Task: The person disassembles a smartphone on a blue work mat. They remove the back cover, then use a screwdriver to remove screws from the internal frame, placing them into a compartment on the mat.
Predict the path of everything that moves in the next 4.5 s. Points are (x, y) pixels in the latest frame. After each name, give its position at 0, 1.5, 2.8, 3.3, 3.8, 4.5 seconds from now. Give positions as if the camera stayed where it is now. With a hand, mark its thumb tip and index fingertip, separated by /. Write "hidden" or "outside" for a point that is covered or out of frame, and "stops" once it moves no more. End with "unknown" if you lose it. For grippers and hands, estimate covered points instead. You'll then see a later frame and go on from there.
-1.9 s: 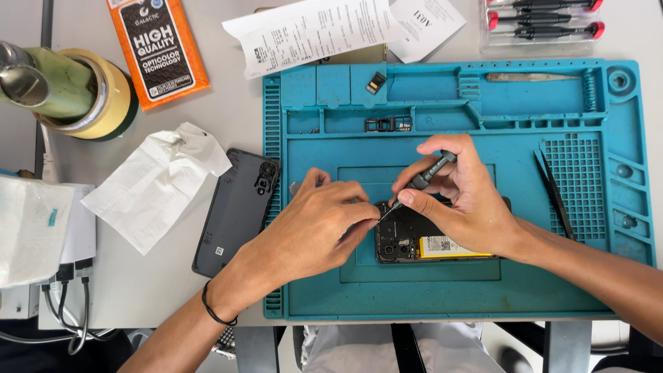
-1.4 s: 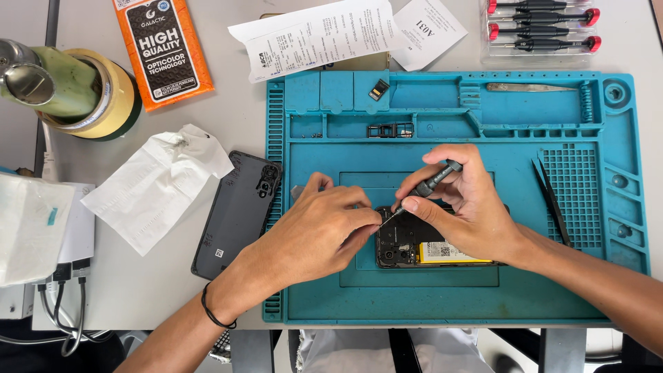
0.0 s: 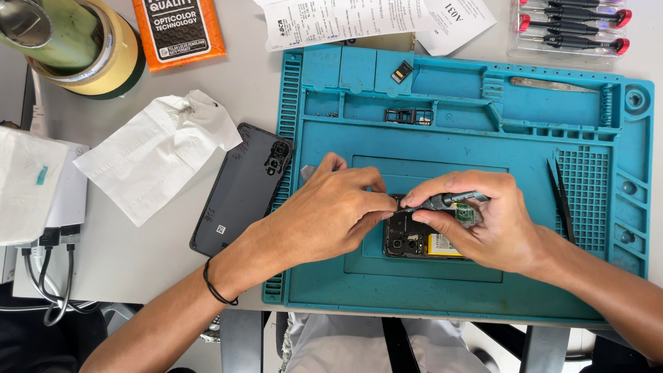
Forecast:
dark grey precision screwdriver: (441, 201) (447, 197) (413, 215) (423, 202) (428, 210) (472, 195)
left hand: (382, 211)/(393, 216) (383, 208)/(396, 211) (370, 195)/(364, 203) (368, 196)/(373, 203) (366, 188)/(378, 205) (393, 198)/(407, 201)
right hand: (415, 215)/(415, 202) (431, 211)/(468, 189) (405, 237)/(407, 215) (399, 230)/(402, 219) (425, 224)/(397, 230) (445, 208)/(482, 163)

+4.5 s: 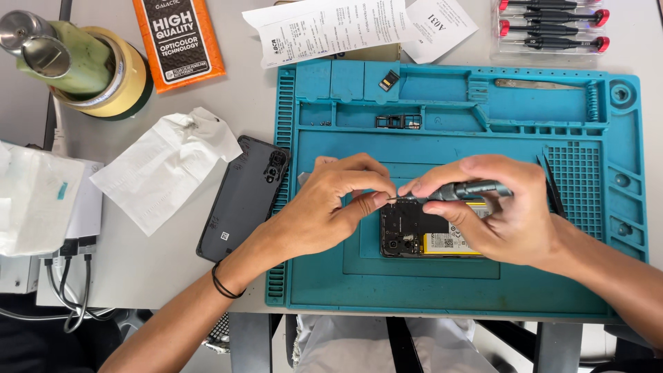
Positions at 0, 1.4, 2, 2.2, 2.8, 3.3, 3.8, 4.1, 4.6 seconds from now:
dark grey precision screwdriver: (454, 192) (444, 224) (443, 223) (443, 223) (434, 224) (417, 166) (399, 102) (347, 93) (378, 96)
left hand: (386, 199)/(398, 202) (374, 219)/(404, 224) (373, 219)/(404, 225) (373, 219)/(404, 225) (362, 213)/(390, 222) (352, 193)/(379, 200) (353, 194)/(372, 198) stops
right hand: (432, 206)/(458, 161) (423, 237)/(411, 221) (425, 235)/(410, 221) (425, 234)/(409, 222) (406, 257)/(412, 239) (442, 234)/(405, 237) (380, 122)/(399, 63) (333, 113)/(348, 65) (361, 117)/(378, 64)

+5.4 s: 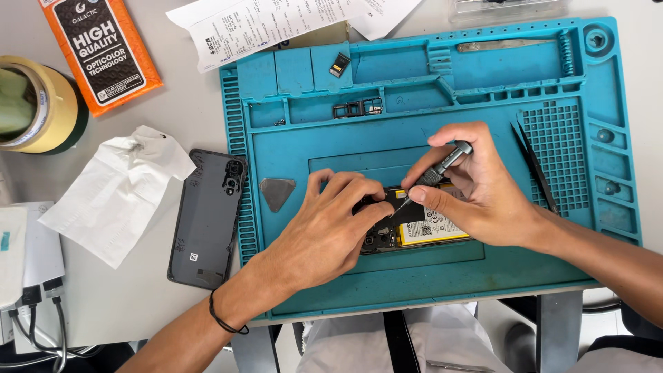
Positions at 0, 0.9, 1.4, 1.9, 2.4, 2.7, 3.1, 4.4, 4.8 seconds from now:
dark grey precision screwdriver: (435, 173) (437, 173) (436, 172) (438, 170) (436, 172) (438, 173) (404, 220) (382, 96) (301, 88)
left hand: (352, 216)/(386, 209) (353, 219)/(387, 209) (354, 219)/(389, 208) (355, 220)/(388, 209) (354, 217)/(388, 209) (358, 217)/(387, 213) (358, 215)/(383, 213) (361, 213)/(381, 211) (367, 215)/(381, 211)
right hand: (418, 196)/(434, 149) (420, 193)/(437, 146) (418, 190)/(436, 144) (419, 185)/(439, 142) (418, 188)/(438, 144) (418, 189)/(442, 146) (406, 231)/(412, 232) (360, 122)/(382, 49) (288, 106)/(296, 63)

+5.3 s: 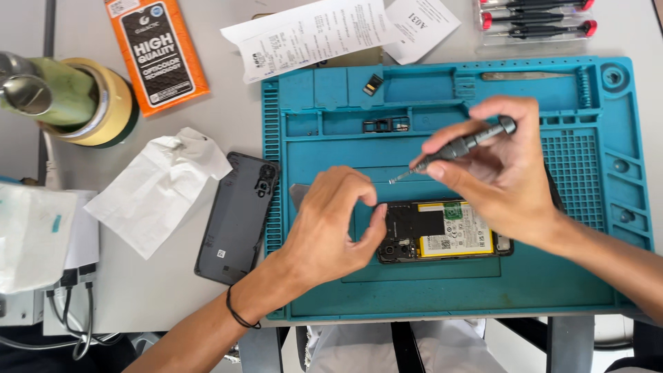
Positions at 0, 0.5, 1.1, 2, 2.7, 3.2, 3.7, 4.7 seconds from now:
dark grey precision screwdriver: (456, 148) (468, 181) (470, 193) (467, 212) (451, 254) (436, 255) (466, 247) (498, 233)
tiny silver screw: (392, 181) (407, 210) (413, 221) (414, 244) hidden hidden hidden hidden
left hand: (380, 206)/(368, 205) (401, 215)/(407, 203) (400, 215)/(407, 209) (399, 215)/(401, 211) (394, 219)/(401, 224) (394, 214)/(396, 225) (399, 219)/(405, 228) (400, 217)/(406, 226)
right hand: (435, 171)/(474, 119) (448, 204)/(487, 157) (453, 216)/(487, 169) (451, 233)/(475, 191) (437, 277)/(435, 261) (484, 267)/(429, 273) (450, 263)/(441, 244) (477, 250)/(525, 212)

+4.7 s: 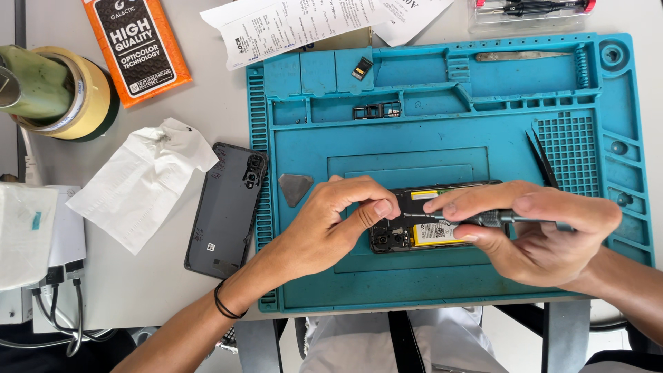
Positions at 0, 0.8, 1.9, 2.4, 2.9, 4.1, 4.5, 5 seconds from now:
dark grey precision screwdriver: (489, 219) (453, 243) (435, 255) (430, 247) (461, 226) (459, 231) (421, 239) (410, 243)
left hand: (389, 204)/(397, 214) (388, 199)/(385, 213) (369, 185)/(377, 208) (378, 190)/(385, 202) (383, 195)/(393, 207) (390, 201)/(401, 211) (380, 194)/(398, 186) (380, 191)/(396, 191)
right hand: (469, 237)/(516, 195) (441, 256)/(454, 228) (466, 256)/(433, 267) (423, 269)/(427, 260) (459, 247)/(476, 214) (430, 243)/(490, 245) (413, 251)/(436, 244) (432, 244)/(397, 252)

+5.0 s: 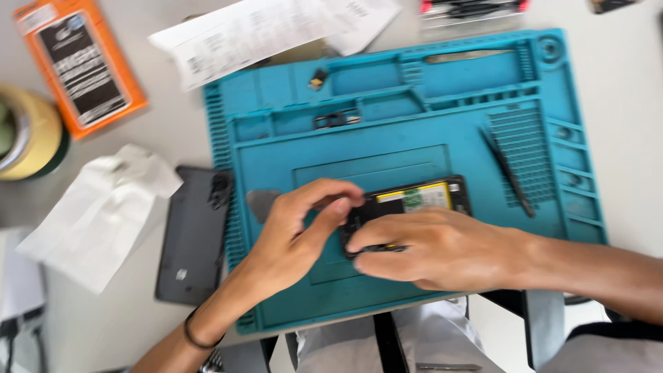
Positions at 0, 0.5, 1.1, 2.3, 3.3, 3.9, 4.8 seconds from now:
dark grey precision screwdriver: (381, 248) (373, 244) (363, 239) (300, 102) (385, 207) stops
left hand: (345, 200)/(362, 198) (347, 199)/(362, 198) (339, 199)/(346, 200) (345, 212)/(346, 212) (345, 241)/(357, 242) stops
right hand: (403, 246)/(368, 258) (395, 242)/(369, 257) (370, 249)/(354, 241) (288, 120)/(289, 67) (371, 226)/(384, 184) stops

